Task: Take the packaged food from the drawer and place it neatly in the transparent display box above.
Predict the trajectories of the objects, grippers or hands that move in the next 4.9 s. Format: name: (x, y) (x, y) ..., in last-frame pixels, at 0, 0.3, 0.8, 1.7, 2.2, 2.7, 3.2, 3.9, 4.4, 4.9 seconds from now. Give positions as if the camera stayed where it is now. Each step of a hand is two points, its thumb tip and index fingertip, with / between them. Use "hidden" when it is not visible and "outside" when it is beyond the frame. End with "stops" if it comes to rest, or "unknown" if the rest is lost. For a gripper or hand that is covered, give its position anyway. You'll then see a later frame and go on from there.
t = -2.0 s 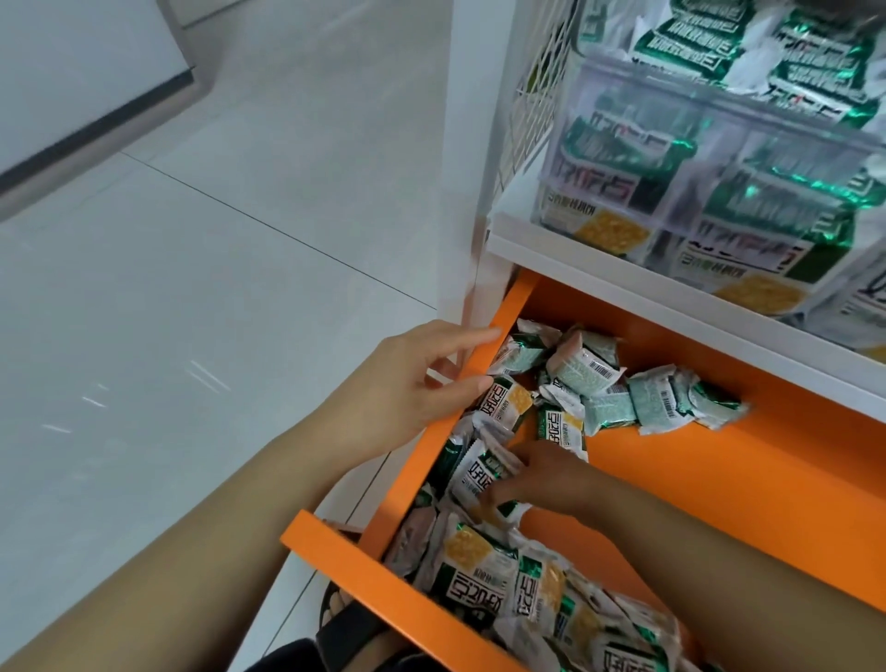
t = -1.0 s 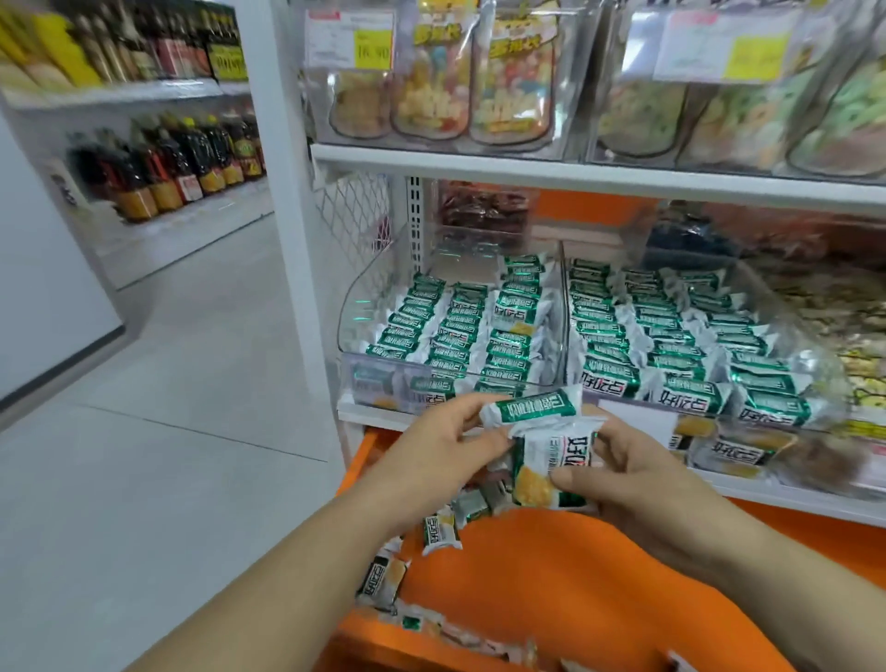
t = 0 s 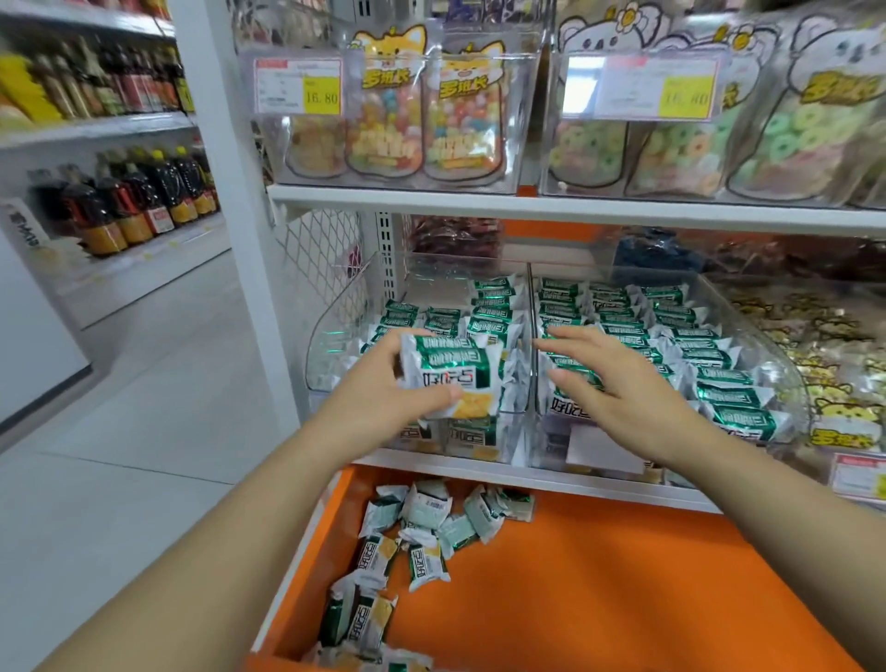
bunch of green-white cracker packets: (451, 374) (474, 363) (488, 358) stops
bunch of green-white cracker packets: (374, 556) (374, 556) (374, 556) (374, 556) (374, 556) (374, 556) (384, 578) (406, 601) (444, 619) (456, 644)
left hand: (472, 388)/(443, 342) (486, 370)/(467, 325) (489, 360)/(489, 294) (494, 356)/(499, 304) (325, 478)/(341, 481) (325, 541)/(341, 508) (324, 532)/(338, 504) stops
right hand: (546, 368)/(524, 338) (540, 404)/(521, 353) (536, 411)/(522, 351) (540, 418)/(529, 366) (439, 528)/(428, 521) (386, 594)/(372, 537) (385, 604)/(370, 560) (413, 609)/(391, 572) (432, 641)/(427, 585) (442, 658)/(454, 636)

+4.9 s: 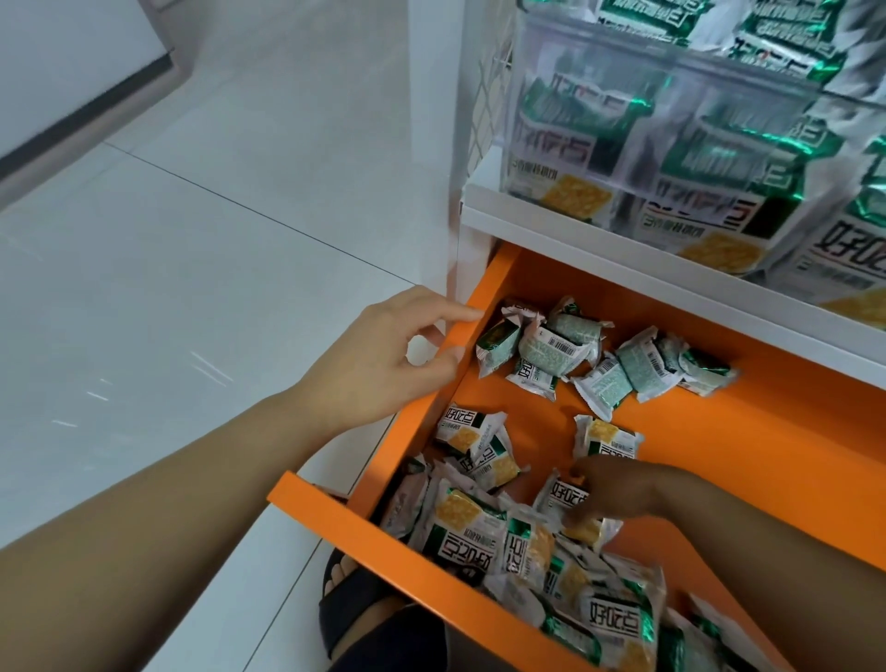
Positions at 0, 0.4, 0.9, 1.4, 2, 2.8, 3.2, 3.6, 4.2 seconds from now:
bunch of green-white cracker packets: (570, 502) (554, 486) (731, 494) outside outside outside outside stops
green-white cracker packet: (608, 441) (608, 441) (608, 441) (608, 441) (608, 441) (608, 441) (608, 441) (599, 443) (582, 503)
left hand: (460, 344)/(482, 311) (463, 346)/(486, 310) (553, 268)/(544, 289) (741, 123)/outside (753, 98)/outside (620, 38)/(683, 29) (460, 359)/(482, 317) (468, 346)/(494, 288) (457, 376)/(491, 290)
right hand: (560, 518)/(570, 493) (543, 512)/(553, 440) (709, 559)/(692, 380) unknown

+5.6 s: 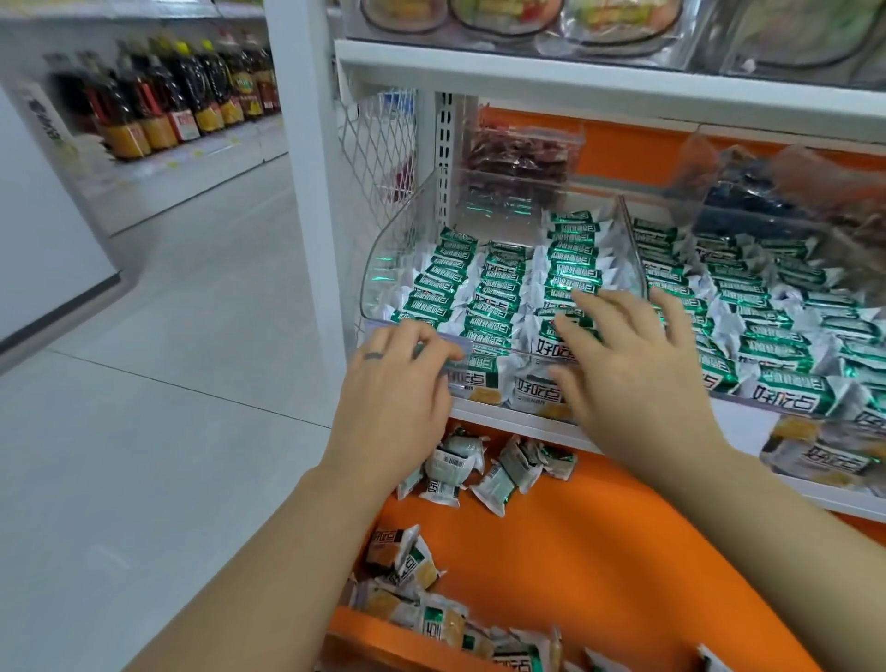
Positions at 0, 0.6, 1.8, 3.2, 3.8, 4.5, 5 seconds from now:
pair of green-white cracker packets: (403, 557) (403, 557) (393, 558) (562, 432) (496, 339) (507, 209) (513, 223)
left hand: (438, 378)/(452, 354) (398, 408)/(415, 399) (366, 501)/(387, 447) (516, 400)/(529, 370) (526, 368)/(493, 297) (528, 235)/(498, 192) (527, 232)/(491, 184)
right hand: (555, 360)/(568, 332) (514, 434)/(528, 360) (377, 550)/(407, 520) (624, 474)/(605, 398) (611, 305)/(604, 287) (622, 278)/(614, 245) (619, 278)/(610, 247)

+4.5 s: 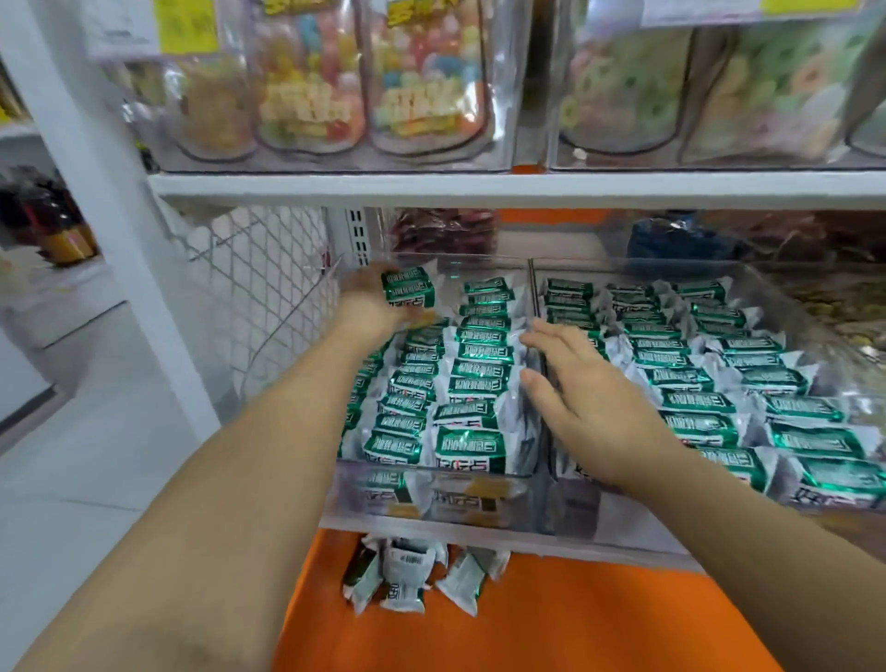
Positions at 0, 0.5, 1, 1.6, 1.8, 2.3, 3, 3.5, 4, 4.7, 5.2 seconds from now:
pair of green-white cracker packets: (410, 292) (425, 301) stops
pair of green-white cracker packets: (408, 561) (408, 561) (408, 561) (408, 561) (408, 561) (408, 561) (408, 561) (392, 616) outside outside (623, 658)
green-white cracker packet: (404, 597) (404, 597) (404, 597) (404, 597) (404, 597) (404, 597) (404, 597) (374, 652) outside stops
left hand: (435, 316)/(401, 274) (440, 308)/(399, 263) (414, 303)/(400, 272) (418, 313)/(433, 278) (399, 323)/(431, 279) (323, 445)/(352, 425) (307, 600)/(321, 571) (302, 597)/(319, 571) (301, 604)/(319, 573) (418, 635)/(436, 589) (606, 600)/(575, 502)
right hand: (519, 367)/(513, 326) (517, 367)/(509, 328) (517, 371)/(507, 333) (520, 371)/(505, 334) (517, 367)/(507, 333) (499, 447)/(490, 410) (408, 648)/(401, 581) (385, 633)/(400, 579) outside/(411, 669) outside outside

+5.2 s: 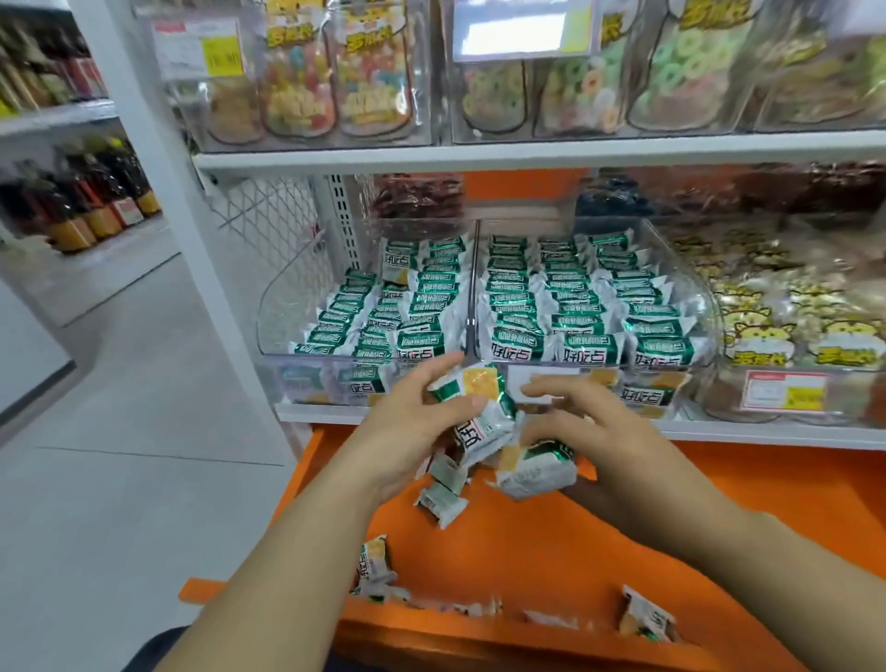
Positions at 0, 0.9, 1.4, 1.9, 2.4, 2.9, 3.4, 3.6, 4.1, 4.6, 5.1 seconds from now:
pair of green-white cracker packets: (501, 432) (489, 396) (474, 376) (353, 285) (386, 273) (390, 265) (394, 269) (395, 272) (398, 273) (395, 273) (387, 275)
left hand: (490, 399)/(478, 353) (489, 408)/(477, 360) (499, 376)/(486, 361) (370, 285)/(353, 262) (393, 287)/(380, 242) (397, 281)/(383, 225) (374, 269)/(401, 249) (388, 293)/(406, 247) (381, 294)/(407, 249) (393, 286)/(396, 251) (343, 371)/(357, 370)
right hand: (553, 471)/(521, 438) (518, 389)/(500, 340) (474, 391)/(484, 346) (485, 296)/(459, 284) (478, 277)/(458, 276) (476, 277)/(456, 275) (477, 276)/(455, 274) (477, 275)/(455, 273) (477, 276)/(455, 274) (478, 272)/(454, 270) (459, 375)/(452, 382)

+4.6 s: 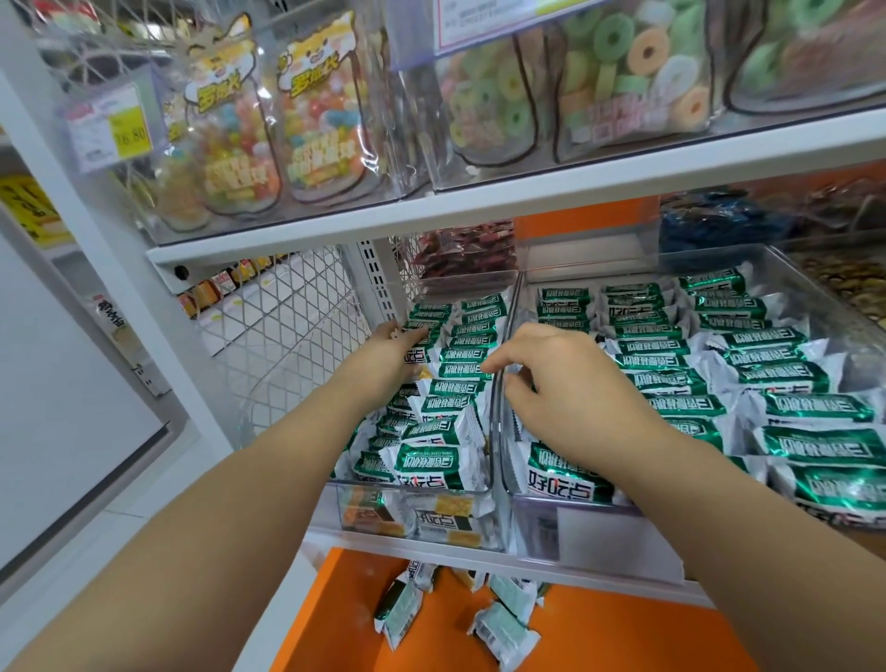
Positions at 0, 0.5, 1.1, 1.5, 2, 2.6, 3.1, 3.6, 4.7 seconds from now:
green-white cracker packet: (504, 635) (504, 635) (504, 635) (517, 653) outside outside outside outside outside
green-white cracker packet: (514, 594) (514, 594) (514, 594) (511, 596) (518, 636) outside outside outside outside
left hand: (417, 364)/(422, 319) (319, 510)/(343, 505) (449, 631)/(467, 624) (504, 662)/(530, 595) outside outside outside outside (536, 648)/outside
right hand: (505, 359)/(473, 355) (474, 530)/(470, 532) outside outside outside outside/(577, 653) outside outside outside

